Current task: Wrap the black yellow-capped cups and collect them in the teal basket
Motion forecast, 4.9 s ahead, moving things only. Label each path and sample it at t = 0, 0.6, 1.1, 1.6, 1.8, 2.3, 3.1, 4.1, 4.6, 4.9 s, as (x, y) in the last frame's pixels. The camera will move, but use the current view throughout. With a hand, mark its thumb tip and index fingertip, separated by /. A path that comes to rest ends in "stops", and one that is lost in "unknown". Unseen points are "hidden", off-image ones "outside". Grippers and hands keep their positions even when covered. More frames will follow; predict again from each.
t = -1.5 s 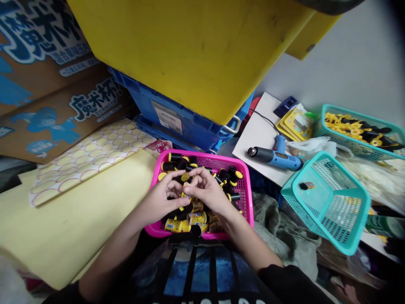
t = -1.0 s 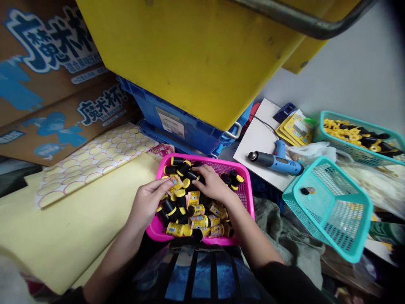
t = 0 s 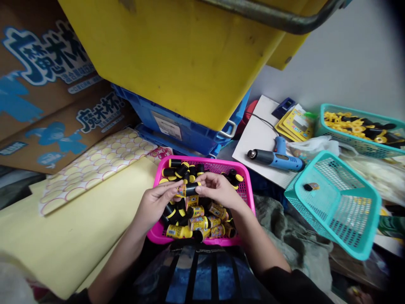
yellow printed label sleeve: (181, 189) (180, 198) (184, 218) (176, 222) stops
black yellow-capped cup: (192, 189) (188, 197) (189, 217) (178, 222) stops
yellow printed label sleeve: (192, 201) (192, 201) (192, 201) (192, 197) (194, 192) (190, 190) (176, 185) (179, 197) (183, 202) (179, 203)
black yellow-capped cup: hidden hidden hidden hidden hidden hidden (200, 171) (189, 195) (192, 201) (189, 201)
left hand: (180, 189)/(183, 182) (192, 202)/(191, 189) (195, 221)/(197, 209) (182, 196)/(186, 195) (184, 191)/(183, 184) (187, 193)/(181, 178) (172, 184)/(172, 181) (190, 202)/(187, 188) (196, 207)/(192, 194) (193, 206)/(191, 195)
right hand: (195, 191)/(194, 184) (194, 193)/(183, 188) (199, 190)/(198, 191) (193, 192)/(195, 189) (199, 196)/(196, 194) (191, 191)/(193, 194) (200, 176)/(198, 169) (195, 190)/(180, 185) (198, 195)/(185, 190) (193, 198)/(185, 193)

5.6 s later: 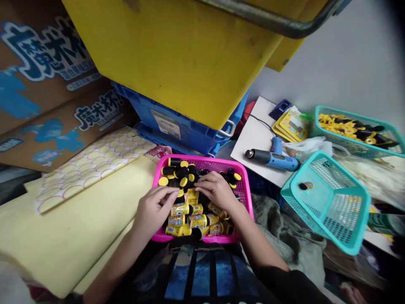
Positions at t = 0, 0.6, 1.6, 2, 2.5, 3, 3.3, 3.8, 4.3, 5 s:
yellow printed label sleeve: (192, 196) (188, 195) (170, 188) (173, 190) (177, 190) (175, 194) (178, 199) stops
black yellow-capped cup: hidden hidden (192, 170) (188, 180) (188, 184) (183, 192) (187, 198) (181, 198) stops
yellow printed label sleeve: hidden hidden hidden hidden hidden hidden hidden (191, 196) (192, 194) (174, 181)
left hand: (177, 194)/(180, 192) (190, 196)/(182, 179) (162, 187)/(165, 186) (165, 187)/(167, 186) (174, 186)/(175, 183) (186, 196)/(183, 185) (188, 201)/(187, 191) (179, 199)/(183, 188) (189, 191)/(183, 179) (172, 181)/(170, 177)
right hand: (197, 190)/(195, 188) (192, 188)/(195, 194) (189, 169)/(189, 167) (193, 182)/(190, 173) (190, 190)/(187, 179) (188, 188)/(174, 188) (193, 187)/(181, 187) (195, 189)/(195, 186) (200, 206)/(197, 189) (176, 162)/(172, 153)

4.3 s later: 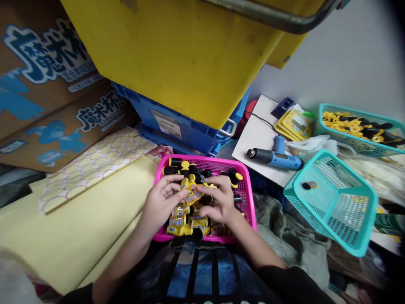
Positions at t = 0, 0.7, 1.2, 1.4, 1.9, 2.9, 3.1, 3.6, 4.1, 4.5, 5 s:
yellow printed label sleeve: (192, 194) (175, 181) (175, 183) (177, 184) (180, 185) (177, 183) (173, 177) (177, 184) hidden hidden hidden
black yellow-capped cup: hidden (175, 161) (194, 168) (191, 174) (189, 182) (185, 181) (181, 174) (182, 184) hidden hidden hidden
yellow printed label sleeve: hidden hidden (195, 192) (195, 192) (195, 192) (195, 192) (195, 192) (197, 189) (198, 193) (186, 186) (169, 178)
left hand: (189, 191)/(183, 179) (173, 181)/(171, 177) (172, 183)/(173, 178) (174, 183)/(176, 178) (178, 182)/(180, 176) (191, 190)/(186, 176) (185, 178)/(181, 169) (174, 176)/(176, 174) (197, 195)/(192, 174) (186, 187)/(179, 179) (165, 177)/(165, 176)
right hand: (200, 206)/(198, 189) (177, 162)/(173, 153) (195, 173)/(195, 161) (194, 181)/(193, 169) (190, 189)/(190, 176) (190, 178)/(179, 175) (190, 175)/(188, 172) (206, 192)/(199, 191) (205, 187)/(194, 189) (197, 171)/(195, 182) (185, 171)/(188, 163)

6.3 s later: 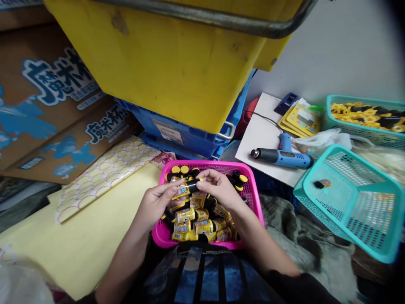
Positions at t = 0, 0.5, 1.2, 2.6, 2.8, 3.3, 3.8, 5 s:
yellow printed label sleeve: (181, 191) (178, 196) (181, 199) (183, 198) (185, 201) (189, 203) (192, 197) (193, 210)
black yellow-capped cup: (193, 186) (193, 194) (191, 197) (194, 197) (196, 201) (199, 204) (198, 195) (199, 207)
left hand: (179, 187)/(182, 181) (189, 201)/(187, 187) (193, 202)/(189, 188) (193, 203)/(190, 189) (197, 209)/(194, 194) (203, 210)/(200, 197) (184, 201)/(191, 184) (184, 211)/(184, 205)
right hand: (196, 184)/(196, 181) (195, 193)/(184, 186) (194, 203)/(190, 188) (204, 198)/(191, 189) (200, 201)/(189, 191) (203, 204)/(186, 190) (199, 205)/(197, 185) (201, 219)/(192, 198)

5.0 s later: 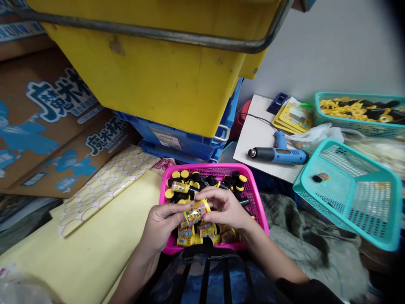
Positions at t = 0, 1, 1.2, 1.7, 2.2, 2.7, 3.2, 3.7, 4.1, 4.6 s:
yellow printed label sleeve: (196, 212) (186, 207) (188, 211) (187, 202) (179, 182) (183, 184) (187, 186) hidden hidden hidden
black yellow-capped cup: (201, 209) (193, 205) (195, 210) (194, 203) (183, 181) (183, 183) (184, 186) hidden hidden hidden
yellow printed label sleeve: hidden hidden hidden hidden (201, 201) (201, 201) (203, 199) (200, 194) (196, 193) (200, 197)
black yellow-capped cup: hidden hidden hidden hidden hidden (225, 175) (232, 205) (221, 198) (221, 184) (212, 192)
left hand: (187, 214)/(187, 208) (198, 215)/(197, 198) (202, 219)/(202, 203) (191, 205)/(192, 195) (182, 189)/(178, 180) (197, 193)/(194, 191) (194, 213)/(207, 211) (204, 196)/(194, 182) (191, 192)/(190, 190) (195, 196)/(196, 193)
right hand: (204, 221)/(194, 201) (198, 207)/(181, 193) (200, 212)/(183, 196) (203, 196)/(186, 189) (212, 178)/(215, 177) (224, 174)/(222, 171) (225, 183)/(220, 204) (205, 194)/(208, 201) (224, 186)/(215, 179) (216, 193)/(210, 185)

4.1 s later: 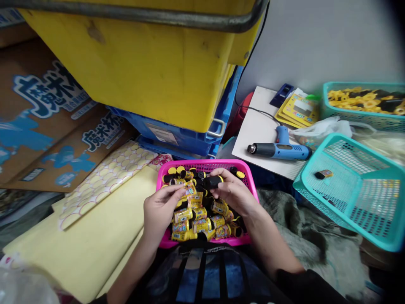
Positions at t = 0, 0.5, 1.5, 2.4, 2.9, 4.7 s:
teal plastic basket: (352, 189) (352, 189) (352, 189) (352, 189) (350, 187) (295, 222)
yellow printed label sleeve: (188, 190) (191, 194) (189, 201) (341, 180) (342, 202) hidden
black yellow-capped cup: (213, 182) (204, 189) (198, 200) (347, 182) (347, 202) hidden
left hand: (183, 190)/(183, 187) (186, 193)/(188, 190) (201, 207)/(195, 193) (183, 210)/(183, 198) (186, 218)/(185, 207) (201, 180)/(206, 180)
right hand: (217, 184)/(209, 176) (207, 191)/(203, 182) (201, 194)/(191, 190) (327, 179)/(357, 171) (294, 183)/(299, 182) unknown

